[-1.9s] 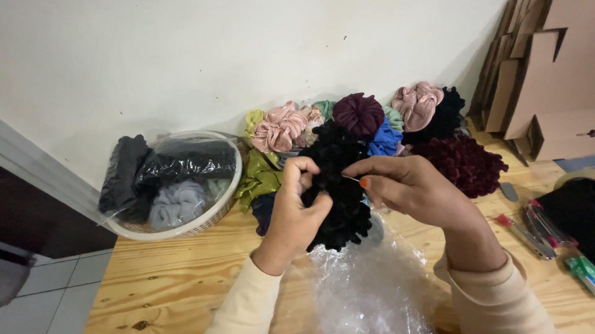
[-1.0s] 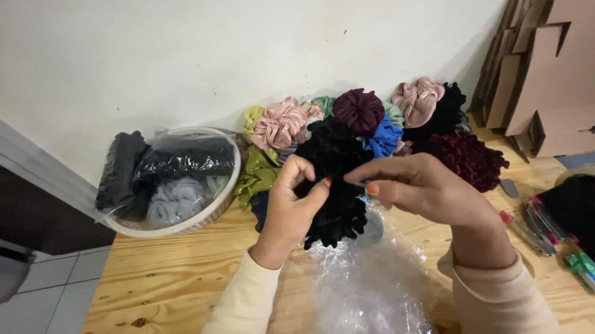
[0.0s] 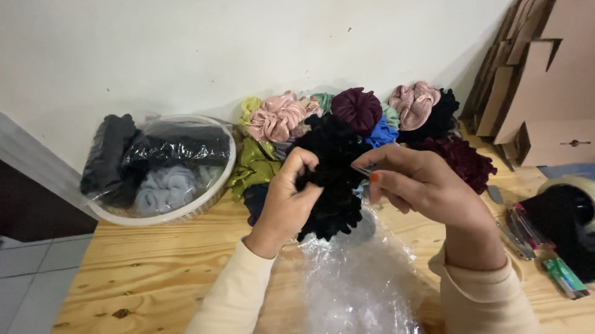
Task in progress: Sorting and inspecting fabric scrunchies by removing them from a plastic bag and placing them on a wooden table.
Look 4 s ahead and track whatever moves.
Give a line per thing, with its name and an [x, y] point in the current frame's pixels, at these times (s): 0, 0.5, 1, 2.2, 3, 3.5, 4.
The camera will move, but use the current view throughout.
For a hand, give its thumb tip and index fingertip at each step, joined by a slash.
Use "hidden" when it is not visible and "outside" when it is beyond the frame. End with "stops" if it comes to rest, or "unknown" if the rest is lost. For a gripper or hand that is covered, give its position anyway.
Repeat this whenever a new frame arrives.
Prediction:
black ruffled velvet scrunchie: [330, 178] [325, 169] [324, 167] [326, 170] stops
small metal thread snips: [363, 171] [348, 176] [349, 172] [369, 157] [363, 173] [365, 163] [360, 165]
left hand: [321, 178]/[320, 170] [335, 184]/[323, 174] [330, 184]/[318, 171] [313, 176]/[308, 137] [319, 183]/[326, 154] [327, 174]/[320, 175] [326, 183]/[321, 179]
right hand: [379, 174]/[355, 165] [357, 185]/[340, 171] [359, 179]/[345, 172] [373, 168]/[358, 147] [378, 177]/[358, 164] [375, 175]/[360, 156] [369, 169]/[352, 158]

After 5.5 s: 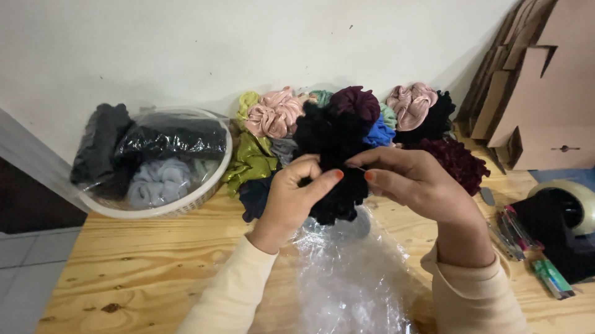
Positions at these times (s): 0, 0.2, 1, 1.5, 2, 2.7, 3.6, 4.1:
left hand: [335, 176]/[321, 190] [330, 177]/[310, 179] [324, 180]/[304, 145] [327, 173]/[309, 148] [329, 174]/[300, 154] [335, 183]/[331, 172] [338, 188]/[331, 180] [326, 177]/[314, 169]

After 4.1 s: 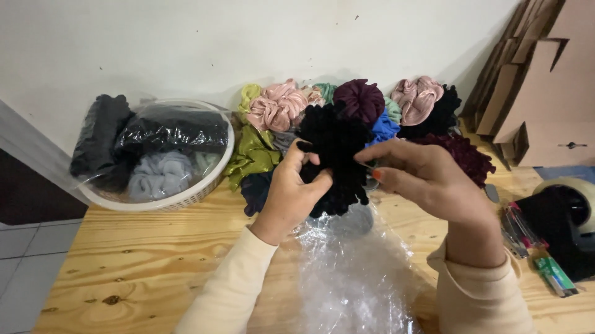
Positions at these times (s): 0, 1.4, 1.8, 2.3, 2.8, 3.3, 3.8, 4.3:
black ruffled velvet scrunchie: [335, 161] [340, 163] [340, 162] [338, 165] [341, 166] [342, 175] [346, 175] [345, 169]
small metal thread snips: [367, 167] [361, 170] [361, 167] [374, 160] [374, 161] [362, 180] stops
left hand: [329, 173]/[317, 164] [346, 179]/[337, 174] [339, 179]/[326, 152] [332, 163]/[313, 158] [327, 158]/[321, 151] [325, 174]/[326, 154] [331, 162]/[331, 156] [335, 177]/[329, 155]
right hand: [379, 174]/[359, 160] [372, 174]/[352, 163] [373, 172]/[354, 158] [384, 164]/[366, 154] [386, 164]/[363, 155] [373, 186]/[349, 170] [370, 191]/[345, 167] [375, 187]/[355, 167]

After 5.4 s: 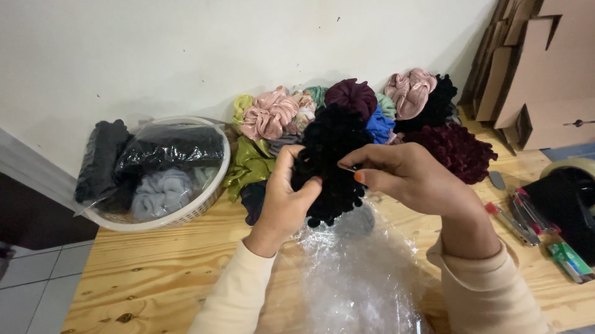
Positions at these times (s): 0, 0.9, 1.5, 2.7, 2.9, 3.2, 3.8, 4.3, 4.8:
black ruffled velvet scrunchie: [330, 165] [328, 165] [325, 171] [315, 161] [316, 159] [316, 160] [311, 162] [322, 168] [322, 164]
small metal thread snips: [349, 169] [343, 169] [347, 153] [338, 157] [330, 163] [340, 156] [345, 153] [341, 155] [332, 183]
left hand: [318, 178]/[311, 160] [328, 177]/[312, 175] [318, 161]/[298, 148] [309, 150]/[298, 156] [312, 156]/[295, 145] [311, 165]/[298, 141] [326, 165]/[293, 149] [299, 156]/[307, 147] [300, 146]/[301, 144]
right hand: [359, 173]/[340, 164] [353, 173]/[334, 162] [360, 157]/[342, 149] [353, 169]/[336, 151] [345, 174]/[330, 156] [351, 165]/[335, 151] [356, 159]/[339, 146] [351, 161]/[335, 148] [341, 192]/[322, 168]

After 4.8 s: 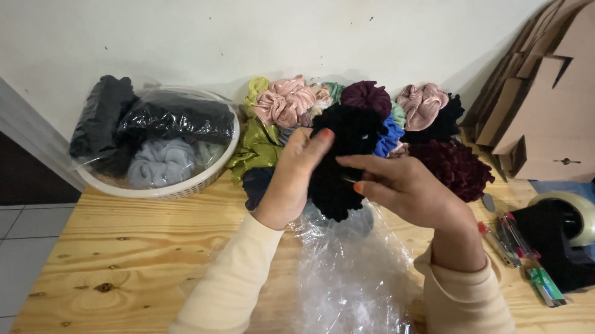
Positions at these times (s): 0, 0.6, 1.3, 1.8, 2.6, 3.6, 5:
small metal thread snips: [351, 180] [355, 158] [350, 177] [358, 154] [359, 157] [350, 174] [376, 149]
left hand: [323, 138]/[322, 137] [335, 154]/[333, 137] [341, 144]/[324, 130] [343, 157]/[329, 139] [341, 155]/[328, 137] [340, 150]/[331, 142] [341, 168]/[333, 154]
right hand: [360, 190]/[343, 163] [368, 169]/[354, 156] [357, 186]/[342, 161] [369, 165]/[359, 149] [371, 168]/[357, 148] [361, 185]/[348, 158] [386, 158]/[372, 142]

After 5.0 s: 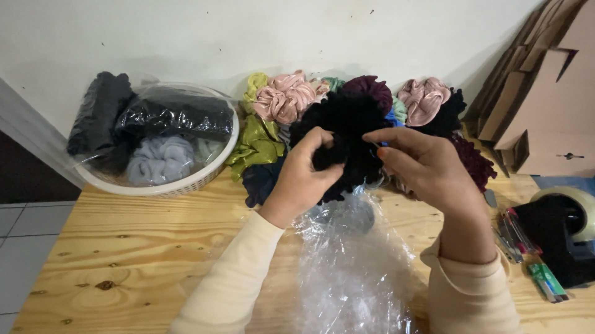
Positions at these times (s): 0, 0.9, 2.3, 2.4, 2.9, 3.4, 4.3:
black ruffled velvet scrunchie: [342, 146] [354, 174] [335, 148] stops
small metal thread snips: [377, 145] [376, 143] [372, 151] [363, 163] [362, 159] [365, 164] [377, 153]
left hand: [342, 164]/[334, 150] [345, 148]/[338, 123] [339, 152]/[330, 129] [338, 147]/[330, 135] [342, 152]/[322, 140] [344, 155]/[324, 135] [339, 156]/[323, 136]
right hand: [388, 154]/[374, 138] [374, 157]/[373, 144] [379, 168]/[367, 136] [368, 179]/[354, 147] [371, 175]/[358, 152] [372, 174]/[357, 150] [388, 163]/[371, 149]

